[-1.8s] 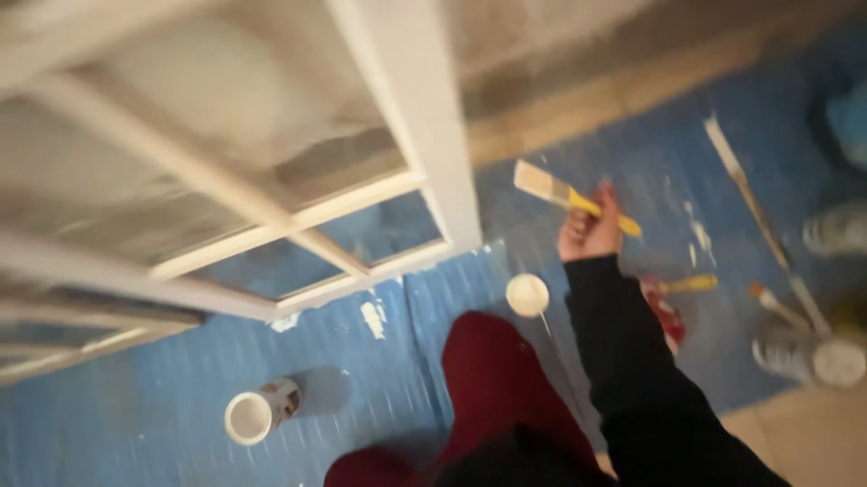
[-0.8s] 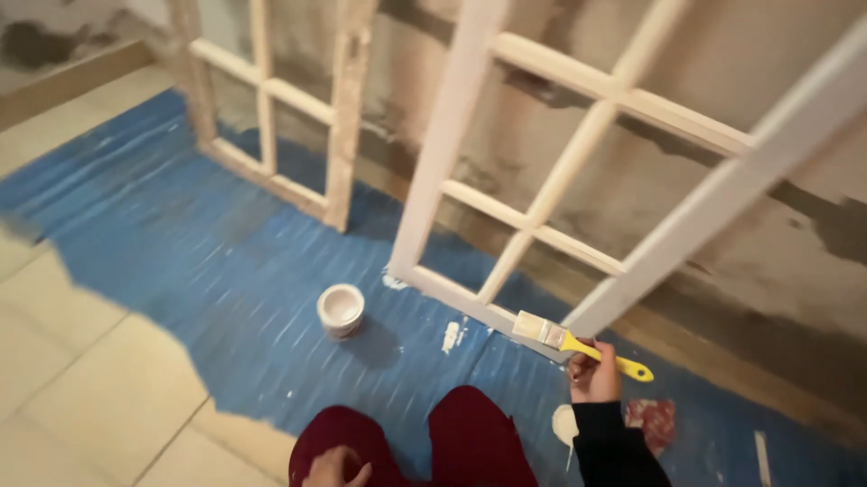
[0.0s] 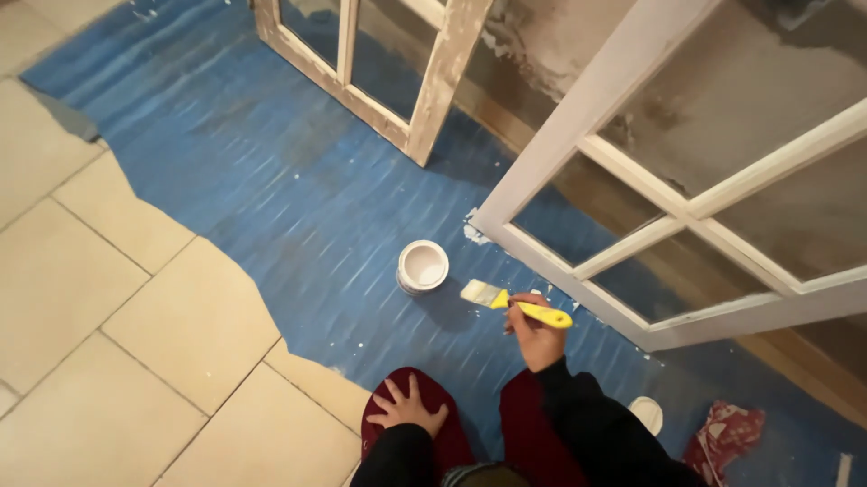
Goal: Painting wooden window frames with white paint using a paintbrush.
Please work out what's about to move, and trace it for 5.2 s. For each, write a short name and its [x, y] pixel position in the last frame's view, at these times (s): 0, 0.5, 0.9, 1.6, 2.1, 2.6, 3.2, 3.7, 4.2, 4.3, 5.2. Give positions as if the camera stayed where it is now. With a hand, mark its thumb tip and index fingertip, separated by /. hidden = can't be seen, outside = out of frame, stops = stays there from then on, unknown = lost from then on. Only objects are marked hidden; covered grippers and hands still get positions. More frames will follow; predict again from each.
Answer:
yellow-handled paintbrush: [511, 303] [483, 288] [450, 281] [432, 273] [444, 267] [469, 260] [482, 262] [514, 253] [646, 213] [652, 212] [654, 210]
left hand: [443, 408]/[408, 376] [444, 408]/[406, 378] [441, 405]/[408, 379] [442, 405]/[410, 381] [442, 402]/[410, 379] [442, 399]/[410, 376] [443, 397]/[411, 374] [442, 407]/[406, 380] [428, 412]/[396, 386] stops
right hand: [508, 312]/[509, 302] [489, 295]/[489, 288] [451, 280]/[452, 280] [428, 272]/[433, 271] [447, 253]/[441, 274] [475, 246]/[465, 267] [487, 249]/[477, 269] [517, 264]/[522, 256] [644, 222]/[655, 218] [649, 219]/[660, 216] [653, 216]/[663, 216]

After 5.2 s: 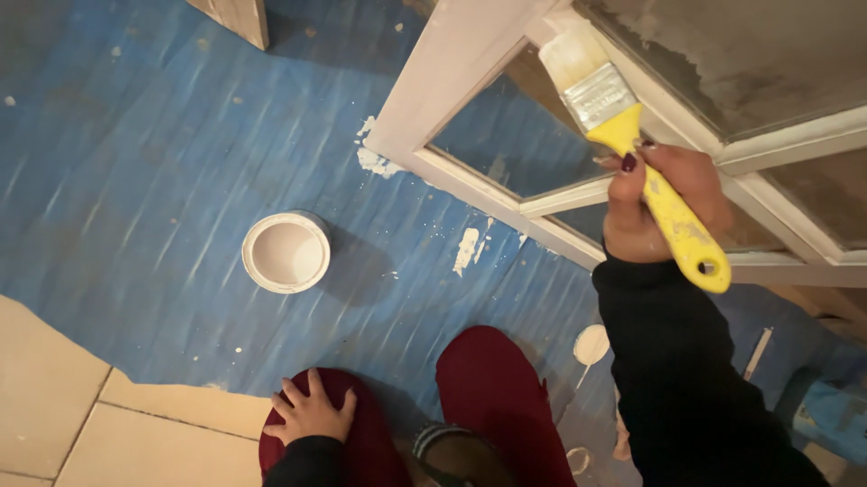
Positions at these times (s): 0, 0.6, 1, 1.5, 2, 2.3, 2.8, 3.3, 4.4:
yellow-handled paintbrush: [629, 146] [626, 149] [643, 156] [632, 161] [669, 187] [693, 212] [668, 189] [695, 213] [758, 210]
right hand: [625, 163]/[646, 156] [624, 163]/[643, 156] [641, 168]/[657, 165] [630, 170]/[645, 171] [674, 197]/[686, 200] [702, 211]/[707, 217] [674, 199]/[685, 197] [698, 221]/[712, 225] [755, 194]/[747, 216]

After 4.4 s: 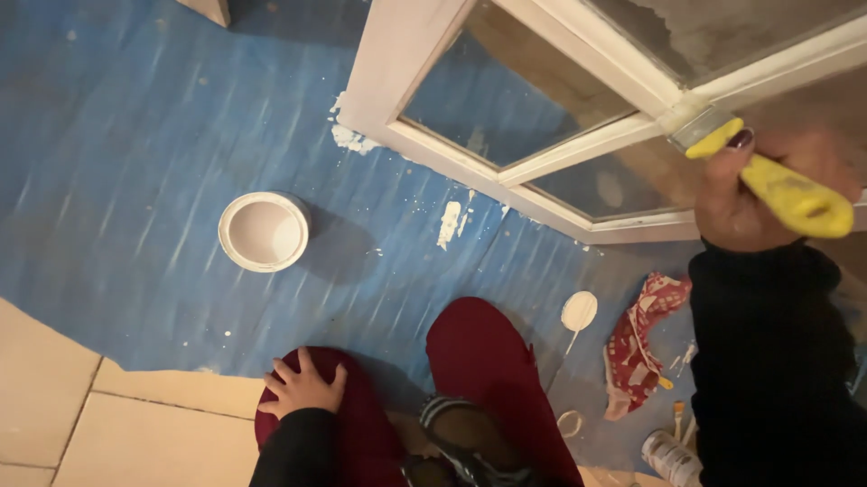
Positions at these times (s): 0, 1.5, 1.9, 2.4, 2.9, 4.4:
yellow-handled paintbrush: [742, 154] outside [640, 21] [533, 72] [521, 192] [384, 246]
left hand: [341, 369]/[299, 351] [352, 374]/[310, 355] [351, 373]/[308, 354] [352, 373]/[310, 354] [354, 367]/[312, 350] [358, 361]/[323, 348]
right hand: [740, 137]/[732, 162] outside [656, 17]/[647, 11] [537, 75]/[549, 71] [532, 196]/[542, 188] [377, 249]/[393, 235]

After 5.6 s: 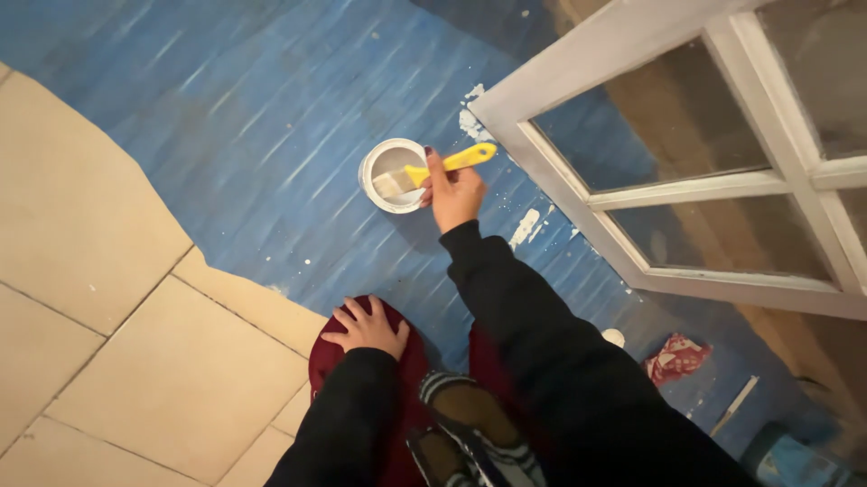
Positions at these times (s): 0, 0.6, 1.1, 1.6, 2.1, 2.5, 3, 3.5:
yellow-handled paintbrush: [431, 170] [493, 200] [865, 325] outside outside outside outside outside
left hand: [400, 325]/[371, 300] [399, 327]/[366, 300] [379, 331]/[347, 303] [363, 343]/[338, 307] [364, 342]/[336, 309] [366, 339]/[336, 306] [371, 335]/[340, 308] [372, 338]/[341, 312]
right hand: [429, 152]/[430, 176] [507, 190]/[494, 204] outside outside outside outside outside outside

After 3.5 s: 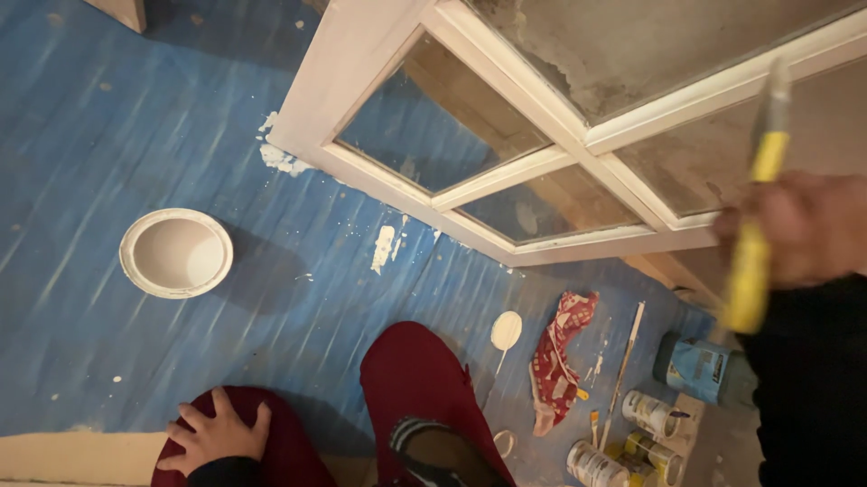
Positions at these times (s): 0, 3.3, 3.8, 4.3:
yellow-handled paintbrush: [763, 183] [727, 210] [843, 180] [720, 213]
right hand: [714, 193]/[729, 208] [694, 221]/[728, 232] [782, 186]/[836, 204] [681, 215]/[719, 224]

